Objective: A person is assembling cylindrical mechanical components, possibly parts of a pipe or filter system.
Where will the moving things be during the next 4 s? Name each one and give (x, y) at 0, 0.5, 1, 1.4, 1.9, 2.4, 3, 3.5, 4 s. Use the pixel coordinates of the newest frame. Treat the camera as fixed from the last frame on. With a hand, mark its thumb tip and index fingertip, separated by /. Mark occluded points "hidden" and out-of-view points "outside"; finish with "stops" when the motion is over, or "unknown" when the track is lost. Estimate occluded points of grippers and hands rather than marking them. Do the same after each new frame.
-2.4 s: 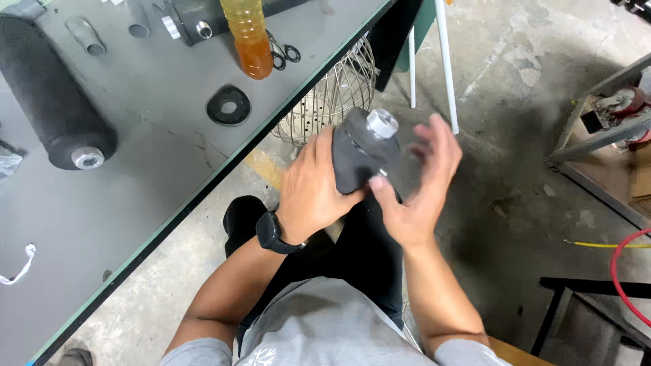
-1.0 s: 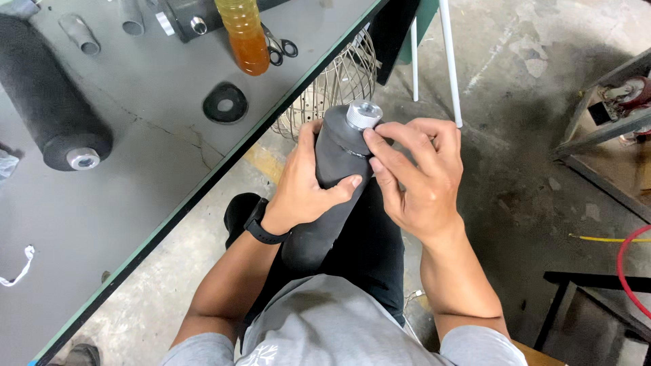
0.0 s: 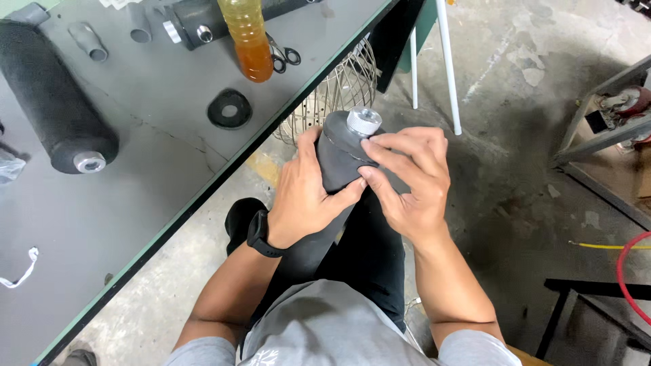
black foam-covered cylinder with metal fittings: (334, 181) (340, 195) (346, 183) (337, 183) (343, 197) (343, 202) (337, 199) (334, 184) (333, 185)
left hand: (363, 184)/(324, 129) (368, 196)/(334, 133) (375, 184)/(329, 136) (368, 176)/(315, 126) (362, 195)/(356, 157) (380, 189)/(355, 155) (376, 190)/(339, 154) (367, 180)/(322, 149) (362, 190)/(322, 158)
right hand: (364, 163)/(364, 144) (372, 183)/(377, 155) (367, 173)/(372, 150) (379, 190)/(415, 142) (343, 231)/(355, 176) (377, 164)/(386, 142) (370, 158)/(375, 135) (363, 165)/(367, 124) (361, 170)/(358, 141)

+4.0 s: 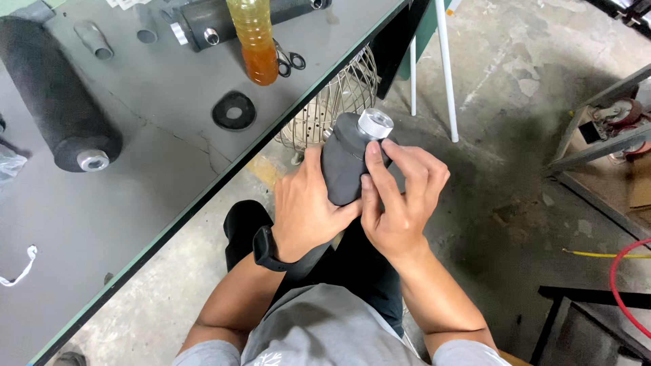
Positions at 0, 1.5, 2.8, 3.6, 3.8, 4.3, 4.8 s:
left hand: (366, 193)/(327, 161) (350, 195)/(341, 158) (354, 200)/(322, 158) (351, 198)/(319, 158) (350, 191)/(318, 154) (356, 197)/(342, 147) (348, 194)/(335, 145)
right hand: (368, 174)/(365, 145) (361, 175)/(371, 146) (349, 181)/(355, 148) (339, 172)/(347, 143) (338, 180)/(352, 137) (335, 230)/(362, 176) (383, 197)/(388, 177)

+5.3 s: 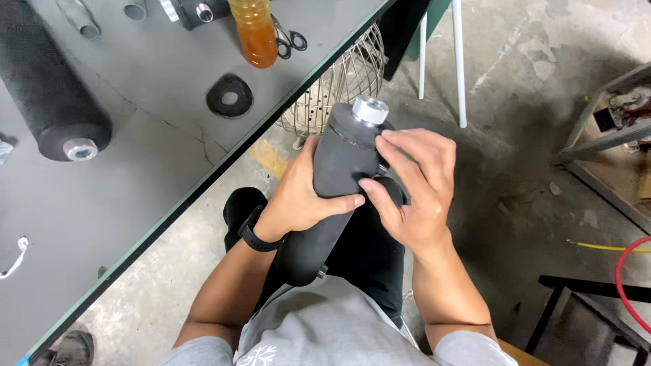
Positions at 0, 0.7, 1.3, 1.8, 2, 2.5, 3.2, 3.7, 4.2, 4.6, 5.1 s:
black foam-covered cylinder with metal fittings: (332, 193) (330, 179) (311, 173) (338, 199) (347, 205) (364, 216) (368, 210) (372, 210) (391, 210) (387, 208) (390, 205)
left hand: (358, 200)/(333, 151) (352, 197)/(322, 150) (314, 174)/(302, 130) (301, 169)/(303, 121) (321, 162)/(317, 117) (347, 152)/(342, 132) (344, 161)/(336, 136) (307, 124)/(327, 101) (363, 157)/(357, 98) (351, 149)/(353, 97) (353, 147)/(361, 98)
right hand: (360, 180)/(376, 141) (351, 170)/(358, 140) (315, 250)/(345, 162) (342, 266)/(336, 202) (370, 276)/(332, 222) (385, 288)/(346, 235) (369, 281)/(366, 191) (392, 282)/(350, 216) (413, 269)/(340, 229) (425, 249)/(349, 229) (428, 253)/(347, 223)

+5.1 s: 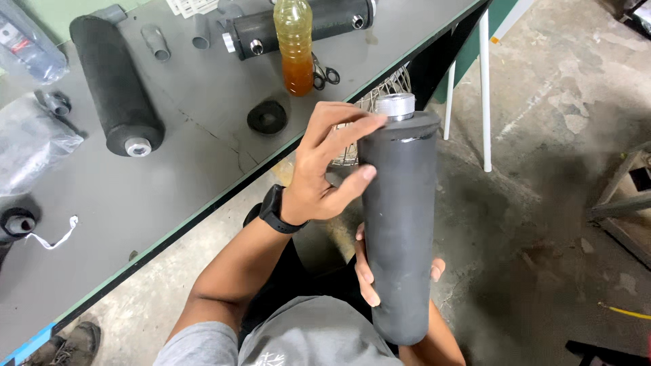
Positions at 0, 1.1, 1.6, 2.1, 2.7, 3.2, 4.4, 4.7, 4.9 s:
black foam-covered cylinder with metal fittings: (399, 222) (352, 194) (348, 215) (368, 195) (394, 220) (396, 230) (350, 165) (372, 202) (362, 206)
left hand: (369, 162)/(379, 121) (371, 236)/(327, 141) (343, 213)/(349, 176) (386, 222)/(341, 154) (393, 199)/(401, 142) (395, 181)/(407, 152) (371, 190)/(346, 148) (369, 208)/(361, 165) (371, 207)/(354, 160)
right hand: (434, 277)/(358, 238) (351, 258)/(382, 196) (354, 270)/(346, 217) (352, 248)/(351, 223) (364, 246)/(368, 211) (369, 253)/(376, 208) (333, 229)/(385, 187) (376, 250)/(366, 204) (373, 262)/(363, 213)

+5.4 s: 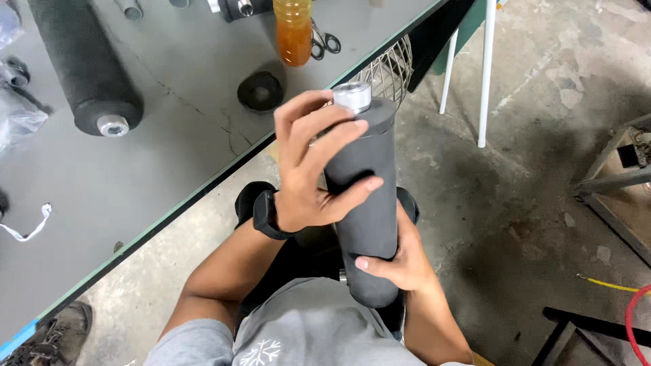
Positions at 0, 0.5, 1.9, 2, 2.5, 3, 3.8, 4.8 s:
black foam-covered cylinder with metal fittings: (364, 201) (363, 205) (374, 204) (381, 193) (306, 175) (335, 143) (428, 164) (340, 211)
left hand: (378, 174)/(361, 128) (372, 158)/(357, 131) (397, 190)/(385, 119) (386, 183)/(346, 116) (304, 181)/(309, 151) (338, 188)/(360, 176) (365, 202)/(370, 150) (362, 241)/(340, 180)
right hand: (359, 258)/(370, 194) (354, 263)/(368, 201) (377, 236)/(372, 197) (378, 228)/(376, 192) (349, 275)/(346, 206) (396, 197)/(363, 202) (386, 203)/(427, 168) (334, 249)/(355, 202)

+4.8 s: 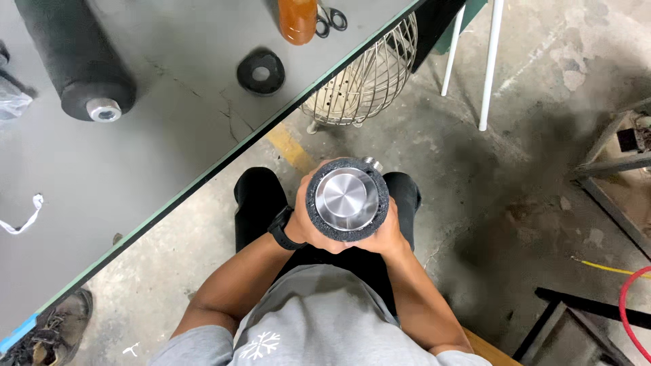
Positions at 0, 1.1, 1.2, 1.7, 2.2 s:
black foam-covered cylinder with metal fittings: (347, 200) (341, 187) (339, 185) (340, 182) (361, 167)
left hand: (373, 232)/(349, 169) (362, 219)/(332, 155) (362, 204)/(326, 153) (357, 187)/(326, 152) (369, 171)/(335, 126)
right hand: (340, 239)/(361, 190) (333, 236)/(358, 198) (331, 225)/(361, 195) (320, 213)/(352, 190) (349, 190)/(367, 173)

